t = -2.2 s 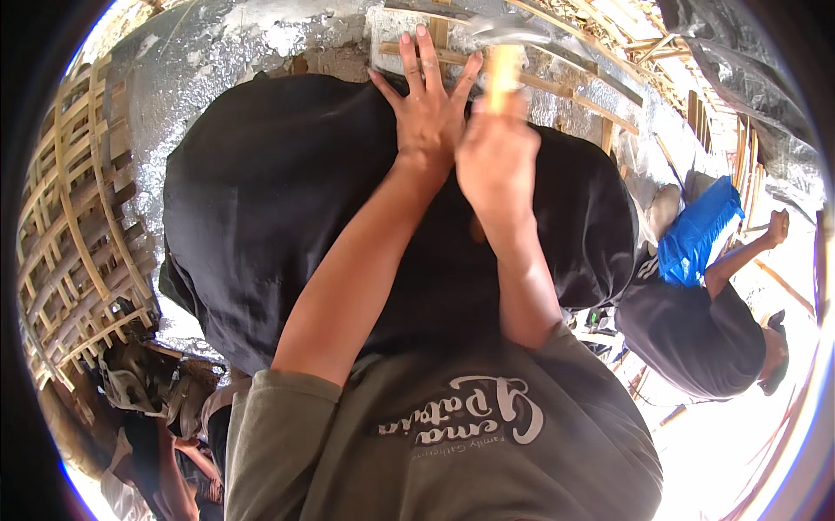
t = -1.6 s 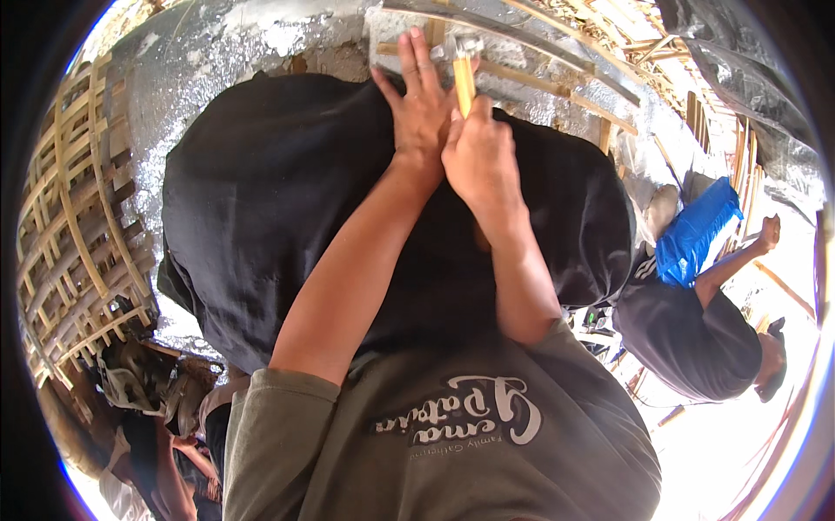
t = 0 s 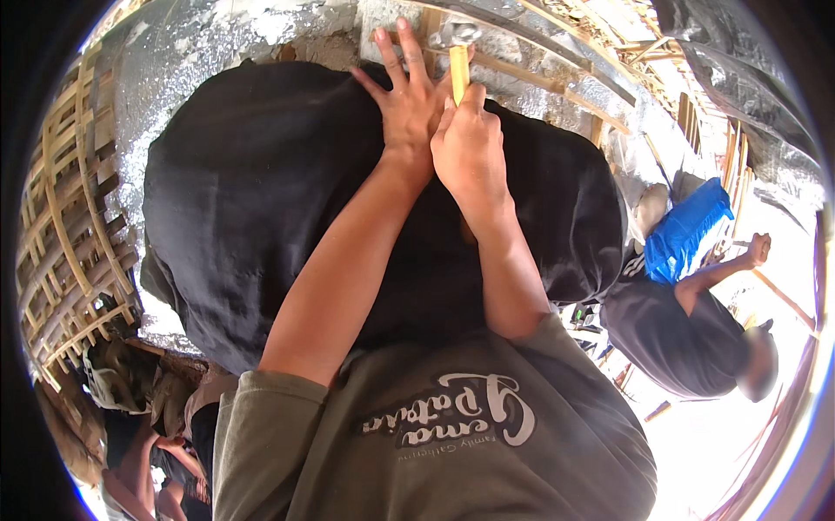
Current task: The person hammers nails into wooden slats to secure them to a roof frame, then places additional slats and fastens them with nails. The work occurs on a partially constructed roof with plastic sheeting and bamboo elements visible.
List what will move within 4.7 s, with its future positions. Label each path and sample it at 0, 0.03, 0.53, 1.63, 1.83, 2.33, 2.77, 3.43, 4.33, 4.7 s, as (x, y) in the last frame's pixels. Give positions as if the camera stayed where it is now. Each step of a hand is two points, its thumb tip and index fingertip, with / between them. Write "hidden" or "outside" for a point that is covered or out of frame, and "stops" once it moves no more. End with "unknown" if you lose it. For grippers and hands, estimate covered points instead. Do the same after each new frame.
hammer with wooden handle: (461, 91) (460, 88) (459, 93) (533, 52) (535, 55) (535, 56) (526, 53) stops
left hand: (459, 85)/(467, 49) (458, 83)/(466, 47) (457, 86)/(470, 48) (443, 95)/(468, 42) (442, 93)/(466, 41) (445, 94)/(466, 42) (442, 93)/(462, 38) (381, 65)/(362, 72) (419, 43)/(424, 73) (417, 55)/(423, 77)
right hand: (456, 105)/(468, 104) (456, 101)/(468, 101) (453, 102)/(464, 104) (529, 59)/(534, 55) (528, 57)/(535, 46) (529, 58)/(536, 47) (522, 61)/(531, 45) (521, 61)/(527, 49) stops

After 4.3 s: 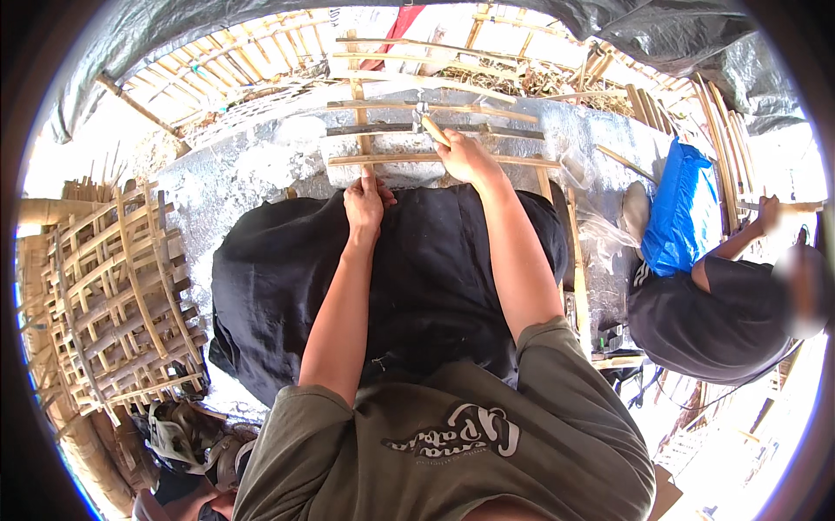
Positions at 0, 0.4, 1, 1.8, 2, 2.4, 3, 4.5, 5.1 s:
hammer with wooden handle: (441, 138) (441, 139) (444, 137) (421, 128) (443, 121) (467, 108) (310, 91) (291, 153) (305, 147)
left hand: (365, 166)/(381, 185) (369, 174)/(383, 187) (379, 180)/(382, 195) (338, 393)/(331, 373) (336, 412)/(330, 392) (364, 324)/(357, 309) (306, 125)/(307, 127) (297, 148)/(304, 157) (308, 145)/(311, 161)
right hand: (437, 145)/(444, 134) (438, 145)/(444, 137) (438, 145)/(447, 135) (416, 135)/(424, 124) (429, 124)/(442, 113) (437, 45)/(430, 56) (341, 105)/(356, 89) unknown

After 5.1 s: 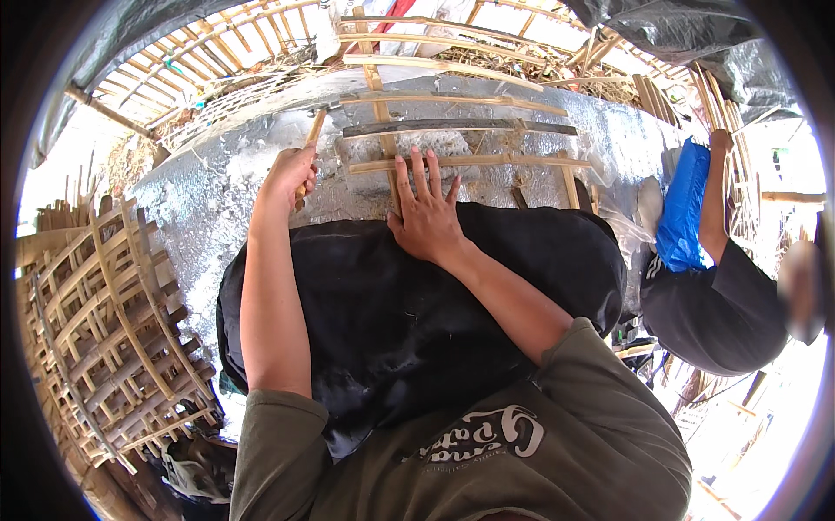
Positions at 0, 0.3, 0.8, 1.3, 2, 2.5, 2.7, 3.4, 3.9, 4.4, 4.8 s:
hammer with wooden handle: (311, 146) (320, 144) (324, 144) (288, 143) (203, 229) stops
left hand: (313, 142)/(318, 161) (316, 137)/(328, 152) (317, 140)/(330, 151) (291, 135)/(299, 150) (210, 253)/(203, 259) (297, 138)/(291, 147) (354, 120)/(337, 132) (382, 132)/(363, 149) (377, 134)/(359, 155) (365, 140)/(353, 158) (367, 143)/(360, 163)

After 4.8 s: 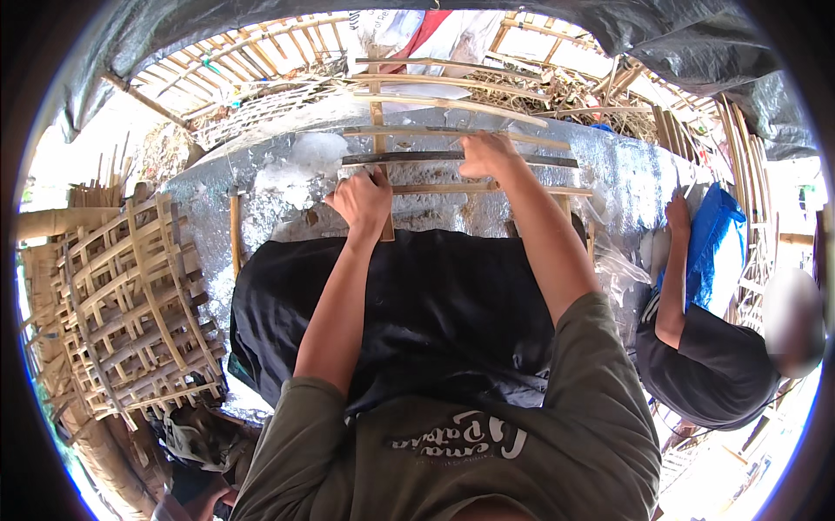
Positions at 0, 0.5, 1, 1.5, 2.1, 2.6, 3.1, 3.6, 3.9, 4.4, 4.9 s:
bamboo frame of six nailed slats: (450, 125) (447, 121) (453, 122) (460, 123) (442, 84) (427, 96) (403, 107) (339, 133) (381, 190) (395, 228) (407, 218)
left hand: (376, 170)/(370, 187) (375, 173)/(371, 184) (376, 174)/(370, 184) (372, 176)/(368, 190) (335, 141)/(325, 160) (297, 175)/(296, 195) (279, 178)/(278, 200) (163, 222)/(165, 257) (204, 256)/(200, 286) (223, 271)/(218, 297) (242, 280)/(236, 304)
right hand: (472, 168)/(471, 153) (467, 161)/(476, 151) (510, 135)/(528, 152) (525, 132)/(541, 153) (543, 108)/(552, 131) (488, 198)/(507, 179) (469, 206)/(481, 182) (619, 134)/(599, 131) (566, 178)/(544, 181) (584, 201)/(564, 204) (553, 191)/(534, 187)

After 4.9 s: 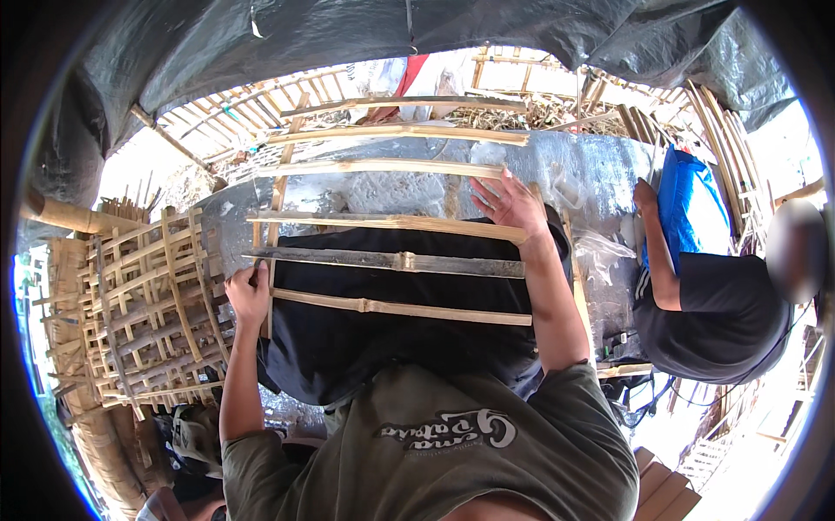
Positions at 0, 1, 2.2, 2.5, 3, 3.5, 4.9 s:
bamboo frame of six nailed slats: (391, 202) (397, 210) (321, 198) (339, 174) (365, 146) (368, 168) (367, 173)
left hand: (262, 262)/(255, 284) (273, 197)/(256, 200) (220, 155)/(208, 166) (232, 126)/(221, 135) (262, 120)/(253, 131) (282, 152)/(271, 161) (286, 161)/(275, 171)
right hand: (506, 170)/(492, 172) (503, 187)/(489, 186) (450, 174)/(436, 175) (464, 160)/(444, 165) (480, 158)/(475, 159) (436, 197)/(456, 177) (417, 239)/(428, 184)

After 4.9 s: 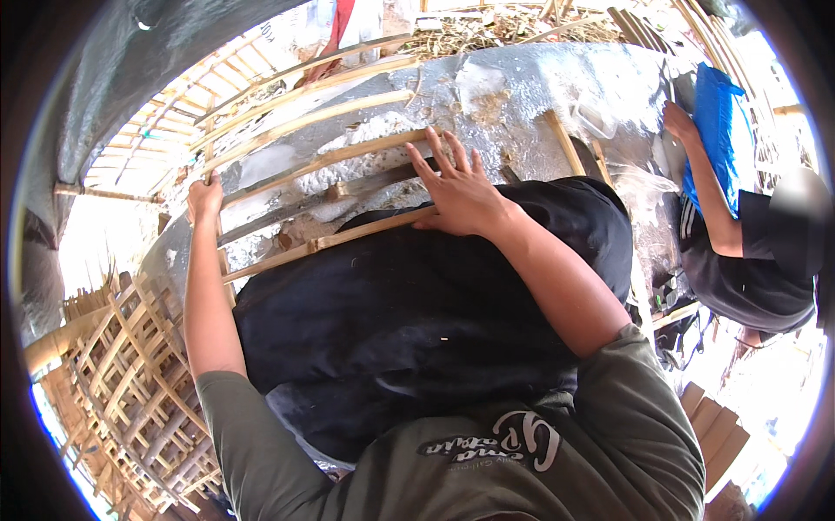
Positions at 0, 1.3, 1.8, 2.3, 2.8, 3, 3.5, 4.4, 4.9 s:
bamboo frame of six nailed slats: (320, 150) (305, 146) (303, 146) (300, 141) (271, 103) (298, 94) (320, 104) (309, 107) (306, 116)
single bamboo slat: (634, 260) (634, 260) (653, 261) (712, 241) (618, 50) (490, 48) (448, 66) (423, 35) (416, 59)
left hand: (216, 171)/(208, 187) (208, 175)/(197, 191) (207, 176)/(197, 187) (200, 166)/(195, 176) (157, 158)/(168, 171) (159, 147)/(169, 158) (179, 134)/(188, 147) (169, 140)/(177, 156) (165, 150)/(170, 165)
right hand: (418, 226)/(412, 145) (633, 278)/(638, 278) (648, 276)/(652, 277) (689, 257)/(687, 261) (621, 30)/(618, 30) (489, 29)/(496, 35) (450, 32)/(456, 38) (430, 45)/(438, 47) (420, 57)/(421, 48)

